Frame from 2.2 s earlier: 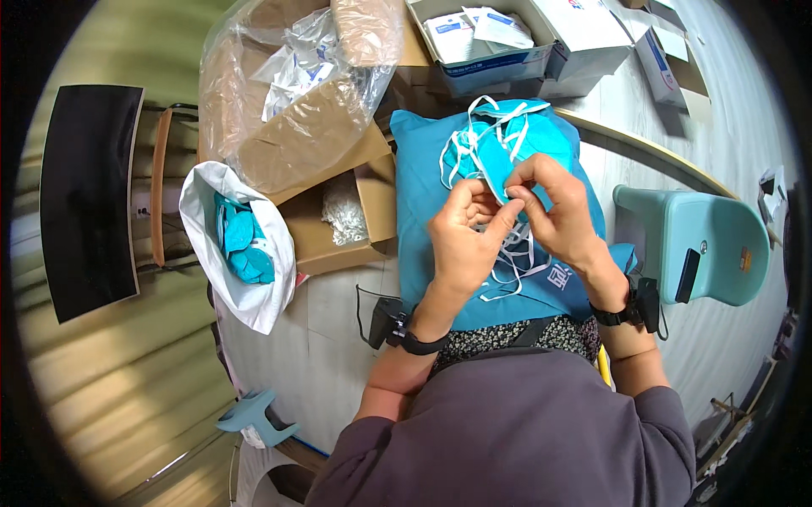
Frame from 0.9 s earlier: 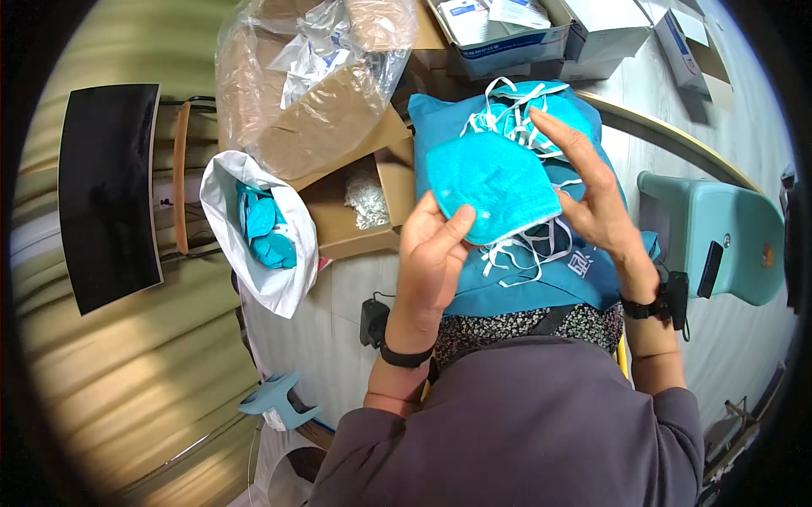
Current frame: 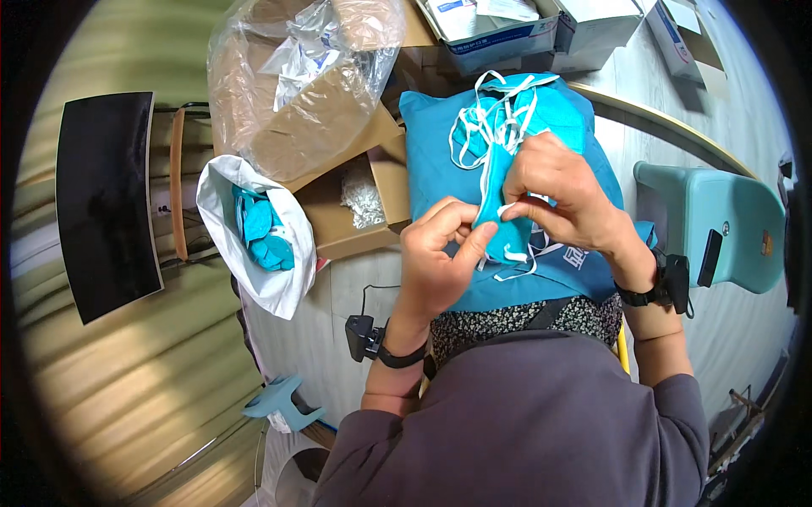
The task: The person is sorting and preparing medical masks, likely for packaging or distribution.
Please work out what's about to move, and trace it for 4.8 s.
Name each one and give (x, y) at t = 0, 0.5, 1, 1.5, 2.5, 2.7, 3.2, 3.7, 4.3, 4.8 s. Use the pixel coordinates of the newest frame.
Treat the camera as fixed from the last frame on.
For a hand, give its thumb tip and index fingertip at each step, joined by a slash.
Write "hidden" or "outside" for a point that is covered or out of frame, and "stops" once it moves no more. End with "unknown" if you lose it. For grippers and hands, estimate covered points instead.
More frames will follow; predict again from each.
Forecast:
teal folded face mask: (504, 209) (489, 220) (456, 186) (428, 221) (444, 267) (466, 270) (444, 283) (487, 281) (460, 285) (449, 295)
teal folded face mask: (549, 112) (549, 112) (549, 112) (549, 112) (497, 103) (478, 130) (511, 185) (497, 166) (451, 180) (446, 193)
left hand: (488, 226)/(485, 223) (467, 229)/(462, 233) (451, 209)/(446, 207) (406, 241)/(408, 235) (439, 198)/(429, 174) (487, 195)/(461, 161) (465, 195)/(461, 177) (487, 190)/(482, 192) (437, 203)/(438, 205) (437, 232)/(433, 225)
right hand: (507, 219)/(519, 199) (543, 152)/(555, 153) (483, 241)/(490, 224) (527, 233)/(524, 217) (547, 77)/(533, 72) (534, 107)/(516, 99) (542, 145)/(521, 142) (514, 142)/(511, 122) (527, 172)/(521, 157) (549, 170)/(549, 167)

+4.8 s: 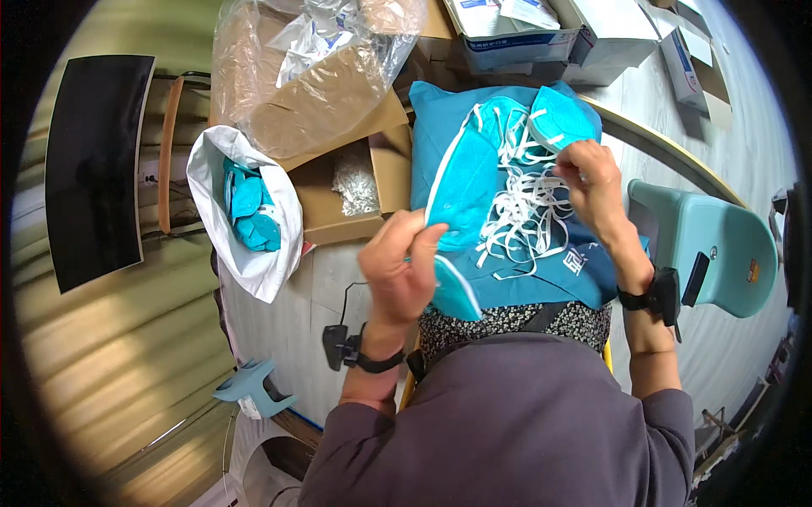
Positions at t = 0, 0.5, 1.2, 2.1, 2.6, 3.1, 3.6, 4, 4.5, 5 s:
teal folded face mask: (453, 289) (440, 301) (433, 307) (302, 288) (385, 291) (461, 260) (479, 271) (471, 264) (480, 280) (463, 281)
teal folded face mask: (463, 184) (487, 245) (483, 261) (303, 272) (395, 281) (496, 233) (516, 247) (506, 238) (515, 257) (495, 259)
teal folded face mask: (563, 120) (563, 120) (563, 120) (563, 120) (563, 120) (540, 118) (508, 129) (497, 144) (505, 173) (470, 176)
left hand: (446, 224)/(444, 216) (448, 249)/(479, 243) (439, 258)/(462, 247) (225, 264)/(263, 278) (352, 215)/(374, 242) (480, 165)/(468, 143) (508, 163)/(502, 161) (488, 167)/(466, 196) (498, 187)/(479, 199) (444, 190)/(446, 206)
right hand: (558, 176)/(559, 173) (487, 225)/(475, 199) (497, 251)/(489, 233) (525, 218)/(524, 214) (557, 140)/(542, 114) (574, 159)/(557, 152) (546, 197)/(543, 183) (580, 187)/(560, 170) (530, 179)/(537, 171) (518, 211)/(522, 192)

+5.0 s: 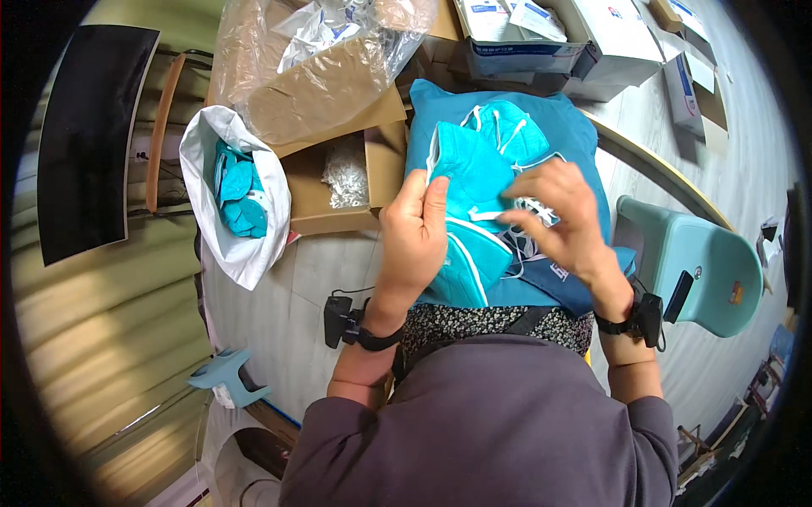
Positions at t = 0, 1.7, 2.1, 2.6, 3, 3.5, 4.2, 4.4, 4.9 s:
teal folded face mask: (454, 276) (431, 324) (397, 332) (444, 301) (439, 272) (390, 276) (420, 283) (434, 289) (459, 284)
teal folded face mask: (486, 257) (467, 314) (427, 320) (470, 279) (457, 255) (400, 260) (457, 265) (470, 272) (491, 271)
teal folded face mask: (471, 171) (474, 231) (444, 227) (450, 180) (422, 174) (393, 200) (479, 250) (498, 257) (511, 252)
teal folded face mask: (510, 133) (510, 133) (510, 133) (510, 133) (510, 133) (510, 133) (507, 169) (500, 183) (501, 175)
left hand: (442, 183)/(442, 200) (473, 238)/(463, 249) (430, 246)/(435, 237) (438, 211)/(437, 213) (393, 194)/(398, 194) (355, 203)/(365, 199) (482, 211)/(467, 176) (498, 213)/(482, 194) (488, 184)/(474, 202)
right hand: (514, 210)/(520, 192) (489, 242)/(500, 226) (561, 187)/(560, 180) (467, 251)/(476, 241) (477, 235)/(480, 232) (537, 140)/(550, 120) (560, 168)/(546, 141) (541, 167)/(530, 145) (520, 179)/(527, 175)

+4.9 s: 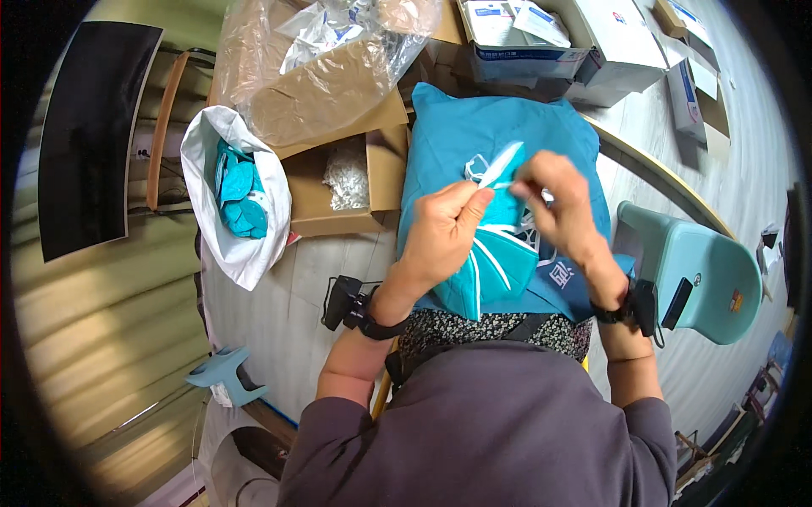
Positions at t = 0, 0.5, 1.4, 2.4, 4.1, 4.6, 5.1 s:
teal folded face mask: (458, 290) (458, 294) (365, 248) (411, 329) (259, 184) hidden hidden
teal folded face mask: (490, 278) (479, 277) (447, 287) (429, 324) (259, 179) hidden hidden
teal folded face mask: (510, 260) (501, 255) (460, 279) (451, 312) (260, 174) hidden hidden
teal folded face mask: (502, 184) (473, 168) (496, 273) (463, 282) (263, 169) hidden hidden
bunch of white elastic straps: (529, 226) (529, 226) (529, 226) (529, 226) (529, 226) (529, 226) (490, 205)
left hand: (489, 192)/(475, 209) (468, 194)/(463, 210) (450, 260)/(478, 248) (412, 265)/(422, 267) (259, 190)/(255, 200) (233, 207)/(241, 209) (466, 217)/(449, 143)
right hand: (521, 187)/(527, 183) (488, 219)/(497, 205) (480, 235)/(479, 217) (529, 219)/(519, 215) (544, 206)/(541, 176) (573, 140)/(574, 112) (511, 238)/(515, 178)

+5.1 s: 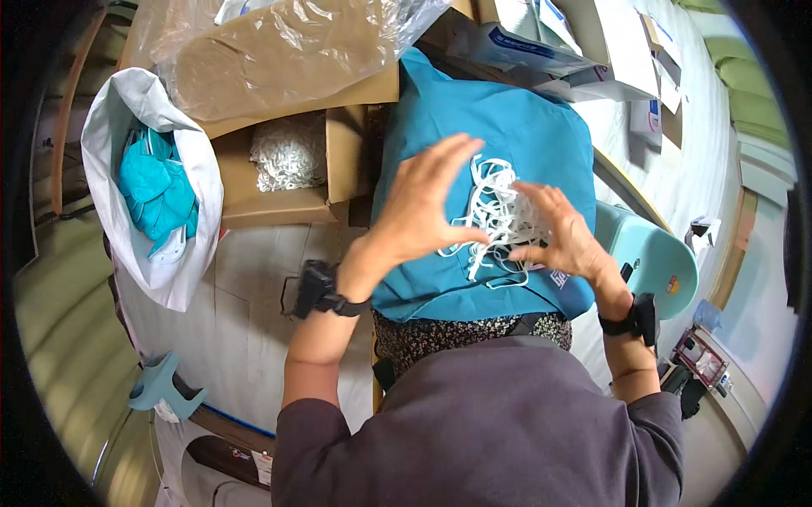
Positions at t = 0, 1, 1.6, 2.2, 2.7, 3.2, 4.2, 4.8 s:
bunch of white elastic straps: (501, 218) (338, 228) (289, 157) stops
small bunch of white mask packets: (554, 25) (554, 25) (554, 25) (554, 25) (539, 10) (551, 6) hidden hidden
stack of white and blue mask packets: (516, 16) (516, 16) (516, 16) (516, 16) (516, 16) (516, 16) (514, 6) outside
left hand: (479, 232)/(473, 147) (345, 217)/(348, 209) (289, 151)/(245, 143) (469, 132)/(474, 114) (478, 142)/(483, 137) (481, 139)/(488, 134) (477, 137)/(485, 128) (482, 134)/(487, 122)
right hand: (517, 252)/(522, 187) (551, 312)/(543, 298) (547, 299)/(544, 298) (603, 105)/(593, 118) (526, 26)/(538, 19) (554, 29)/(562, 24) (522, 8)/(527, 11) (589, 2)/outside

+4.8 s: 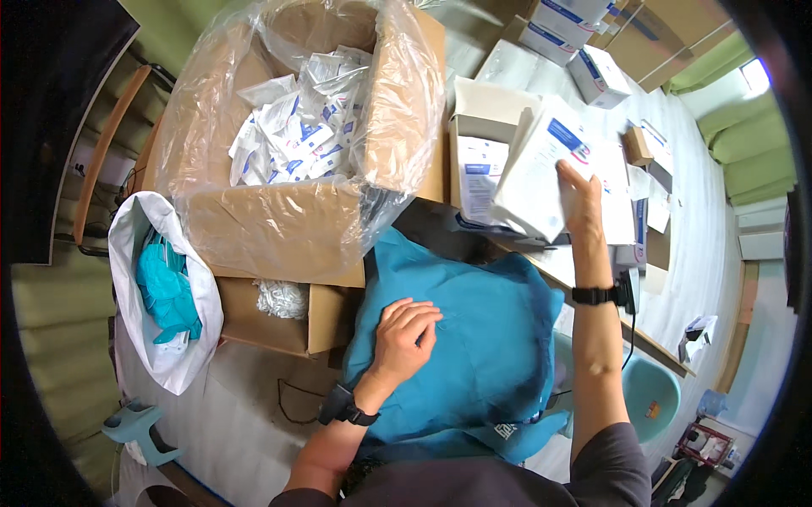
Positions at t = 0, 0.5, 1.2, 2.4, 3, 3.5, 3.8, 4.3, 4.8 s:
stack of white and blue mask packets: (543, 171) (474, 427) (443, 441) (449, 461) stops
white and blue mask packet: hidden hidden (440, 417) (454, 430) (456, 437) (453, 434) (458, 439) (460, 443) (440, 434)
left hand: (435, 323)/(440, 314) (464, 397)/(480, 341) (444, 410)/(456, 387) (481, 434)/(488, 437) (477, 408)/(470, 412) (477, 399)/(473, 396) (477, 417)/(478, 421) (461, 418)/(457, 410) (464, 375)/(462, 365)
right hand: (561, 164)/(561, 154) (509, 409)/(516, 355) (487, 401)/(498, 381) (495, 384)/(503, 391) (496, 377)/(507, 368) (487, 396)/(495, 395) (487, 383)/(493, 387) (490, 374)/(498, 374) (483, 381)/(490, 374)

